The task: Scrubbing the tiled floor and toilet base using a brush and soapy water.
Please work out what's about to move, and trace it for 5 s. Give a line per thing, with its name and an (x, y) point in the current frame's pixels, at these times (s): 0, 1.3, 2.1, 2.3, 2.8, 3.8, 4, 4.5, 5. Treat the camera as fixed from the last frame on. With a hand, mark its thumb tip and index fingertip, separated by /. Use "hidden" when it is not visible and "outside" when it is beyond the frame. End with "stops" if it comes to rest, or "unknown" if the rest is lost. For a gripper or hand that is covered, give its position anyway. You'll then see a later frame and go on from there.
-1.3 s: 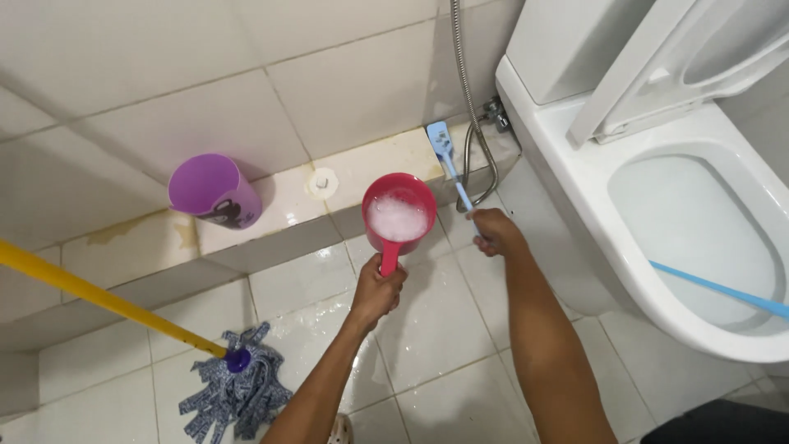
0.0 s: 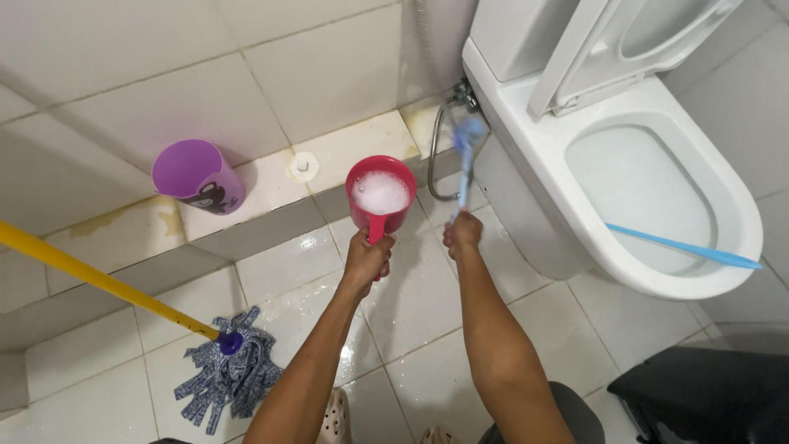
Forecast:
red plastic water dipper: (381, 195) (405, 172) (400, 163) (404, 161) (390, 130) (380, 202) (382, 197) (356, 202) (298, 181)
light blue long-handled scrub brush: (465, 173) (446, 205) (459, 158) (445, 149) (460, 173) (479, 172) (446, 163) (476, 182) (373, 180)
left hand: (392, 235)/(385, 236) (409, 210)/(405, 208) (411, 198)/(408, 198) (414, 201)/(412, 200) (444, 146)/(437, 145) (382, 231)/(383, 231) (386, 231)/(388, 232) (367, 234)/(371, 232) (324, 203)/(324, 202)
right hand: (457, 204)/(447, 212) (502, 232)/(501, 244) (482, 184)/(479, 191) (488, 187)/(484, 188) (473, 193)/(474, 197) (506, 201)/(506, 197) (484, 201)/(481, 197) (496, 259)/(493, 247) (408, 219)/(410, 216)

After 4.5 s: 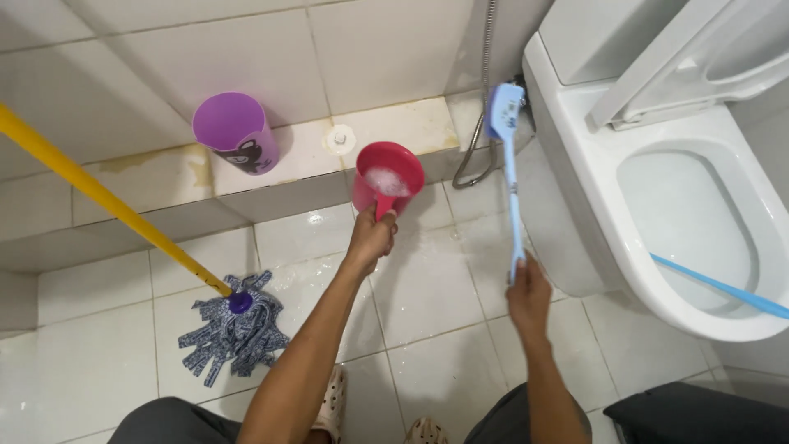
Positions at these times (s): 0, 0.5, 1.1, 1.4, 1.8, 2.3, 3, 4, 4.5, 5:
red plastic water dipper: (388, 178) (334, 146) (332, 138) (333, 140) (335, 147) (337, 151) (313, 155) (633, 82) outside outside
light blue long-handled scrub brush: (512, 179) (405, 160) (429, 154) (402, 160) (454, 166) (446, 174) (368, 173) outside outside outside
left hand: (394, 212)/(396, 211) (356, 173)/(354, 172) (355, 172)/(348, 166) (353, 172)/(349, 167) (351, 174)/(354, 172) (343, 187)/(348, 184) (323, 194)/(325, 188) outside/(514, 346) outside outside
right hand: (518, 259)/(515, 247) (433, 206)/(435, 203) (435, 199)/(437, 197) (418, 204)/(422, 205) (447, 211)/(448, 220) (452, 224)/(456, 219) (396, 216)/(402, 214) outside outside outside

